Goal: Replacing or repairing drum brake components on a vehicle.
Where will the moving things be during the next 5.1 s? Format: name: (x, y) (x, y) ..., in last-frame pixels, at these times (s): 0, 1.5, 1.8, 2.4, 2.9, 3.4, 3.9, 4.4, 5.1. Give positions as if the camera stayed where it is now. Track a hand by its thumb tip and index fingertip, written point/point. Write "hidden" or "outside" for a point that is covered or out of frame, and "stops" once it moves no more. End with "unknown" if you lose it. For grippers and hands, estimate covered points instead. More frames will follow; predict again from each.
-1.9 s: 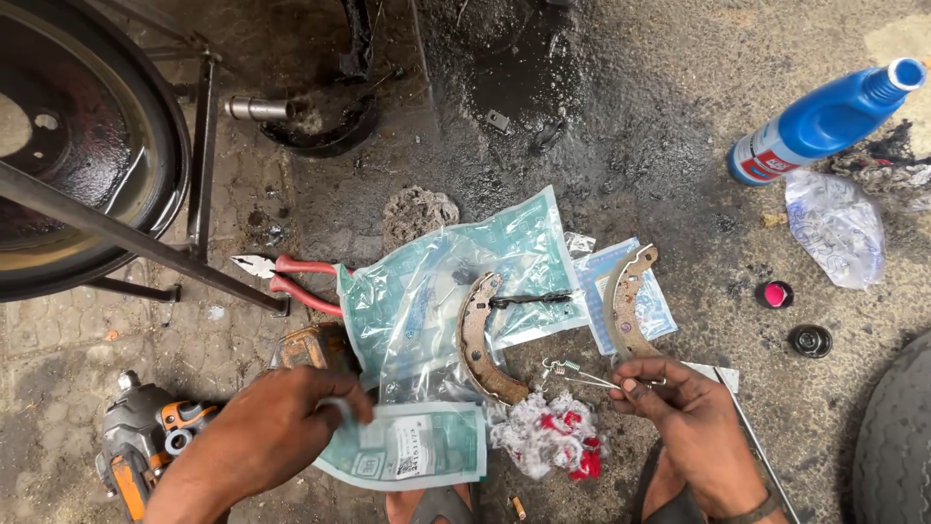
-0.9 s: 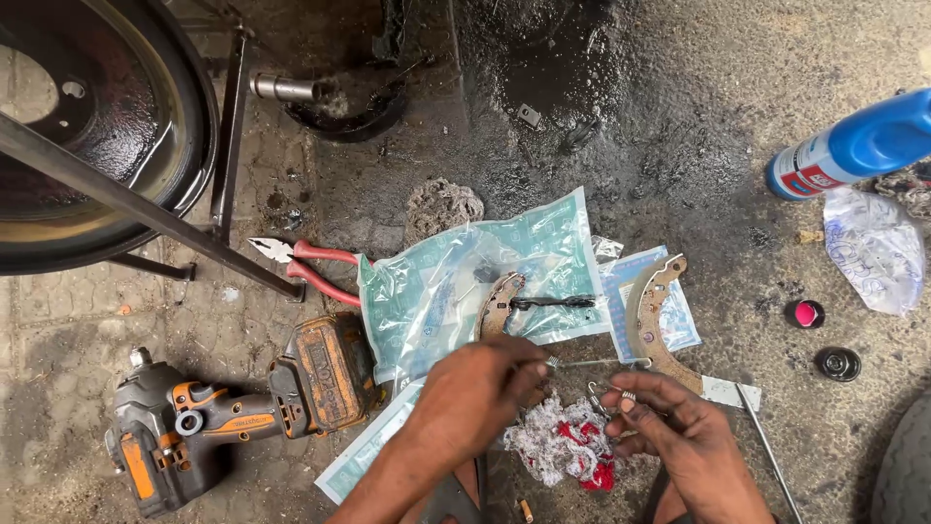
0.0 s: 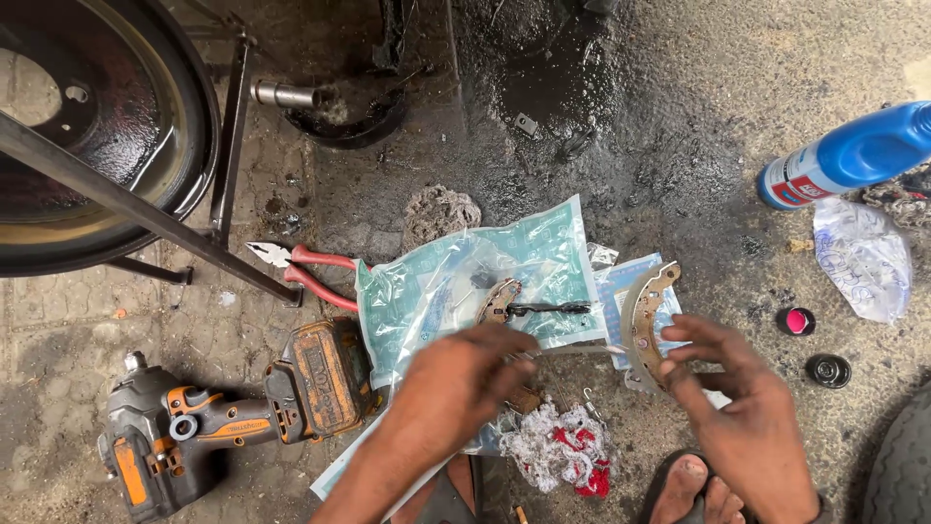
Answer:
curved brake shoe: (640, 323) hidden hidden (653, 302) (682, 299) (708, 327) (675, 302) (673, 307) (669, 333)
curved brake shoe with black adjuster bar: (495, 311) (461, 362) (465, 371) (466, 360) (469, 381) (472, 354) (475, 328) stops
long silver return spring: (575, 349) (517, 301) (514, 300) hidden hidden hidden (541, 278) stops
left hand: (533, 375)/(538, 358) (493, 327)/(483, 296) (490, 313)/(480, 294) (485, 327)/(477, 302) (473, 341)/(466, 311) (535, 334)/(558, 307) (551, 426)/(556, 390) (574, 418)/(582, 376) (578, 360)/(580, 328)
right hand: (668, 377)/(668, 332) (583, 315)/(559, 296) (582, 309)/(559, 290) (644, 322)/(660, 281) (677, 324)/(693, 285) (719, 325)/(704, 320) (663, 341)/(685, 317) (604, 405)/(602, 380) (647, 349)/(683, 312)

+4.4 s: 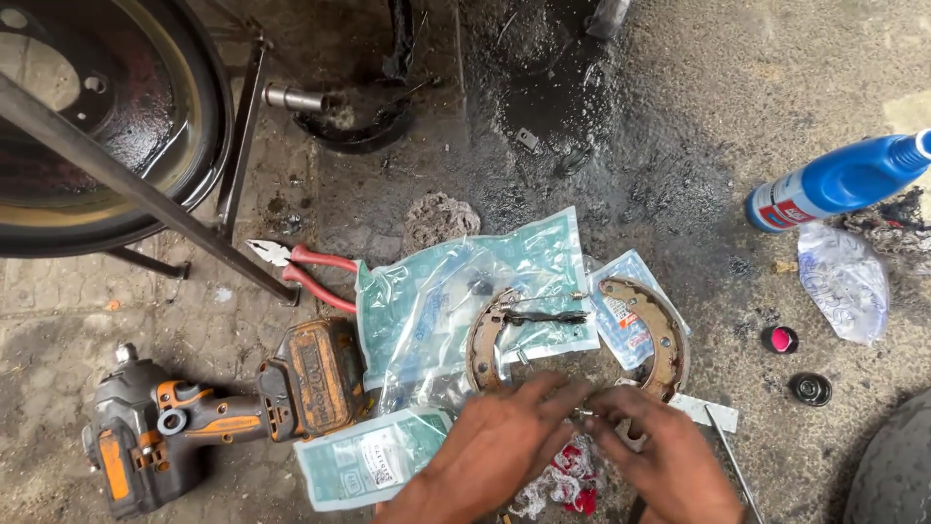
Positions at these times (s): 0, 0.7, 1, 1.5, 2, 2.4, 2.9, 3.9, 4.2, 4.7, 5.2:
curved brake shoe: (663, 335) (659, 360) (619, 399) (620, 399) (624, 396) (620, 395) (618, 401) (633, 384) (619, 355) (593, 324) (589, 319)
curved brake shoe with black adjuster bar: (483, 346) (483, 346) (483, 346) (483, 346) (483, 346) (483, 346) (483, 346) (483, 346) (491, 390) (486, 392) (481, 394)
short silver spring: (585, 413) hidden hidden hidden (601, 368) (602, 371) (598, 376) (608, 365) (603, 344) (575, 317) (571, 314)
left hand: (566, 437)/(575, 396) (573, 380)/(576, 349) (586, 403)/(600, 359) (572, 413)/(601, 364) (591, 389)/(597, 354) (577, 377)/(577, 378) (579, 376)/(582, 386) (563, 369)/(561, 363) (524, 331)/(522, 288) (539, 325)/(538, 308) (542, 322)/(536, 309)
right hand: (594, 427)/(593, 402) (637, 374)/(673, 340) (602, 414)/(616, 368) (601, 412)/(614, 371) (603, 409)/(613, 368) (604, 407)/(619, 369) (602, 410)/(613, 370) (629, 375)/(626, 353) (605, 358)/(619, 336) (575, 327)/(597, 311) (566, 327)/(591, 304)

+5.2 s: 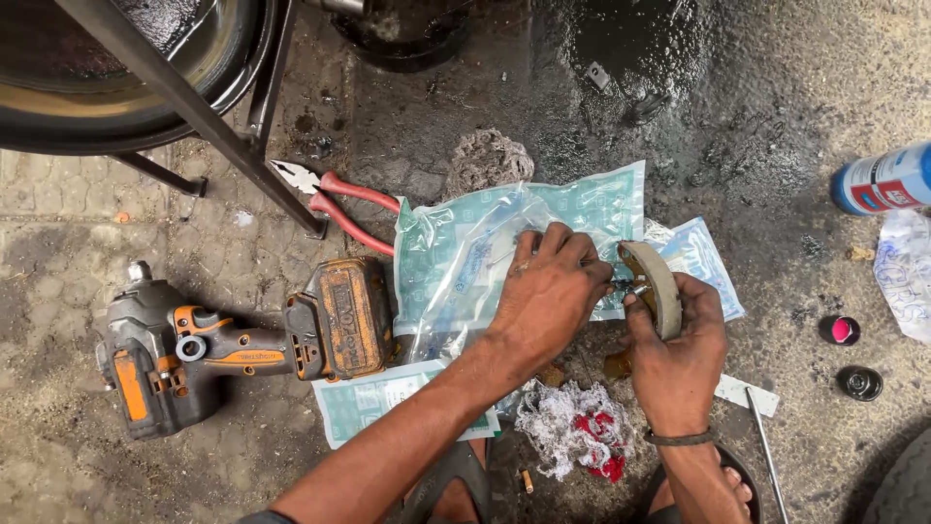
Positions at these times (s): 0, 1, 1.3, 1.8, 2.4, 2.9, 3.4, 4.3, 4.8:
curved brake shoe: (656, 297) (667, 313) (673, 308) (673, 304) (673, 306) (667, 303) (667, 308) (663, 319) (670, 317)
curved brake shoe with black adjuster bar: (550, 373) (557, 376) (563, 382) (562, 381) (561, 380) (557, 371) (559, 373) (555, 373) (532, 348)
left hand: (604, 293)/(598, 279) (617, 281)/(612, 256) (613, 279)/(606, 268) (610, 284)/(595, 263) (626, 317)/(624, 264) (593, 294)/(614, 272) (587, 291)/(615, 263) (635, 287)/(635, 266) (630, 273)/(625, 272)
right hand: (629, 302)/(662, 280) (651, 311)/(677, 277) (655, 311)/(691, 281) (655, 310)/(702, 279) (651, 314)/(696, 280) (654, 306)/(688, 271) (655, 305)/(677, 265) (658, 305)/(672, 270) (660, 312)/(685, 271)

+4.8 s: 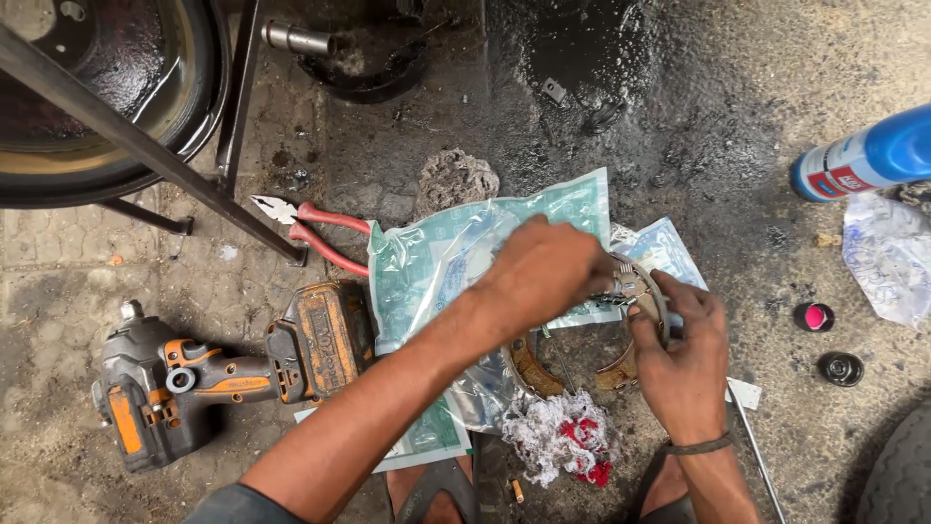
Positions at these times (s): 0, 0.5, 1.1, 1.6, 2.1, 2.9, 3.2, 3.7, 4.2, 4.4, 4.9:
curved brake shoe: (652, 317) (664, 367) (667, 351) (692, 345) stops
curved brake shoe with black adjuster bar: (521, 357) (535, 344) (528, 349) (529, 350) (535, 338) stops
red-handled pliers: (305, 224) (305, 224) (305, 224) (305, 224) (305, 224) (342, 216) (326, 211) (555, 305) (606, 346) (599, 344) (545, 291)
white and red cotton rag: (560, 438) (560, 438) (560, 438) (560, 438) (560, 438) (585, 450) (607, 431) (552, 347) (650, 383) (586, 396) (614, 394)
long silver return spring: (614, 272) (598, 276) (580, 280) (579, 268) (491, 232) (367, 182) (332, 96) (486, 170) (479, 203) (486, 208) (360, 157)
left hand: (606, 277)/(603, 276) (569, 304)/(571, 258) (521, 311)/(527, 275) (521, 306)/(529, 263) (416, 268)/(404, 268) (338, 195)/(342, 188) (315, 143)/(292, 150) (486, 216)/(481, 214) (509, 260)/(522, 266) (502, 262)/(523, 269) (420, 215)/(442, 212)
right hand: (642, 313)/(663, 271) (632, 311)/(623, 287) (621, 283)/(611, 265) (629, 276)/(618, 258) (600, 328)/(598, 276) (597, 469)/(604, 443) (628, 444)/(618, 382) (586, 415)/(581, 375) (653, 380)/(618, 345) (577, 410)/(574, 375) (630, 383)/(607, 382)

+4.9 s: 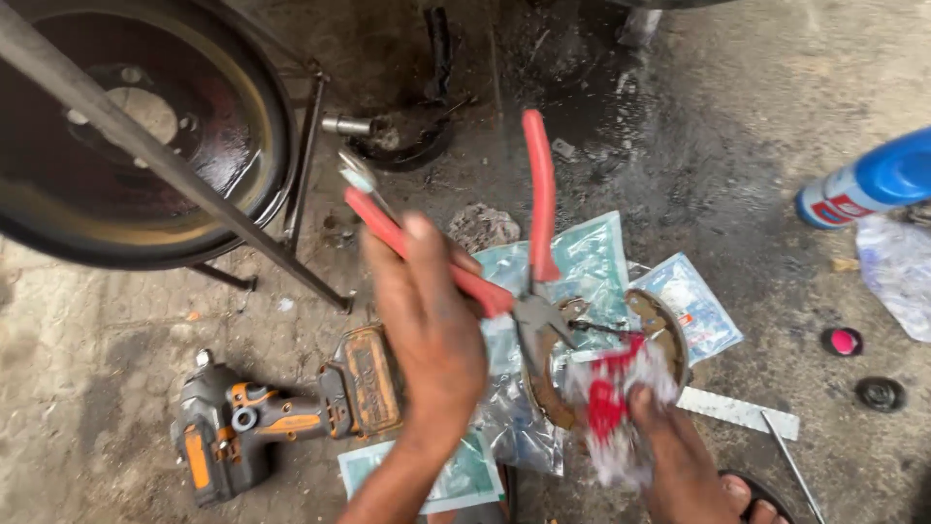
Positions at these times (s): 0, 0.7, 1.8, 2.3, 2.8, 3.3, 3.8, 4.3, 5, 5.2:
red-handled pliers: (516, 279) (553, 320) (549, 352) (646, 399) (587, 396) (586, 412) (605, 404) (713, 412) (657, 376) (655, 374)
white and red cotton rag: (620, 405) (679, 388) (689, 390) (697, 392) (818, 369) (802, 328) (704, 358) stops
long silver return spring: (367, 186) (429, 217) hidden hidden (593, 339) (591, 361) (601, 322) (582, 274) (590, 283) (595, 281)
left hand: (414, 227)/(434, 228) (461, 259)/(488, 272) (545, 304)/(565, 337) (623, 368)/(641, 356) (611, 375)/(643, 401) (578, 407)/(611, 398) (612, 363)/(581, 374) (569, 286)/(573, 300) (587, 288)/(586, 284) (587, 288)/(587, 281)
right hand: (634, 394)/(614, 398) (649, 420)/(635, 395) unknown

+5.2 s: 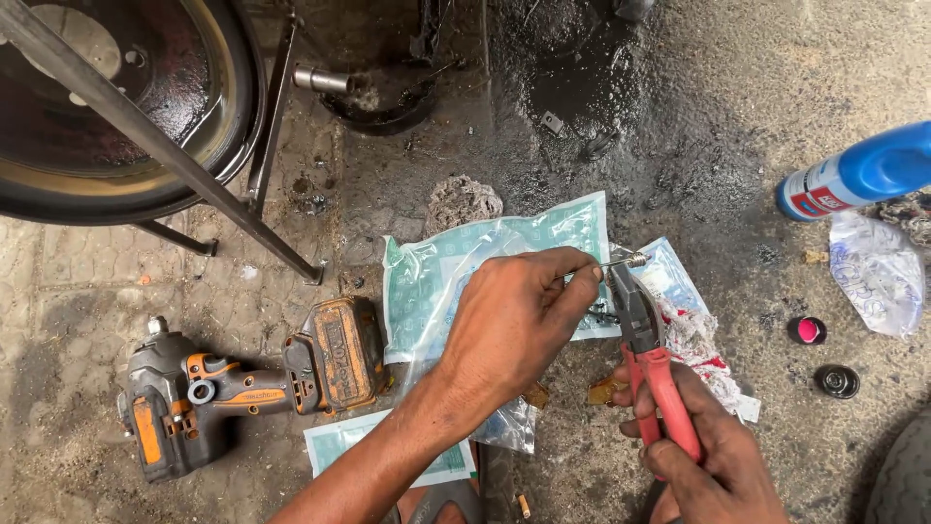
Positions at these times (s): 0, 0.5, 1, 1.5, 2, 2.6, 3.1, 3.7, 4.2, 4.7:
red-handled pliers: (647, 364) (701, 349) (677, 324) (682, 316) (673, 376) (654, 369) (649, 363) (647, 359) (633, 368) (636, 391)
long silver return spring: (599, 268) (592, 273) (600, 310) (624, 337) (580, 257) (602, 275) (596, 274) (593, 274) hidden hidden
left hand: (592, 275)/(590, 267) (594, 278)/(623, 284) (570, 307)/(584, 303) (617, 345)/(619, 319) (585, 262)/(579, 258) (609, 279)/(602, 276) (606, 278)/(597, 277) (610, 278)/(595, 282) (634, 277)/(588, 295) (627, 262)/(591, 321)
right hand: (661, 463)/(637, 387) (651, 401)/(663, 369) (649, 367)/(651, 338) (671, 372)/(657, 335) (677, 448)/(664, 389) (652, 443)/(640, 376) (648, 436)/(630, 373) (643, 428)/(634, 387) (605, 446)/(604, 389) (624, 492)/(595, 416)

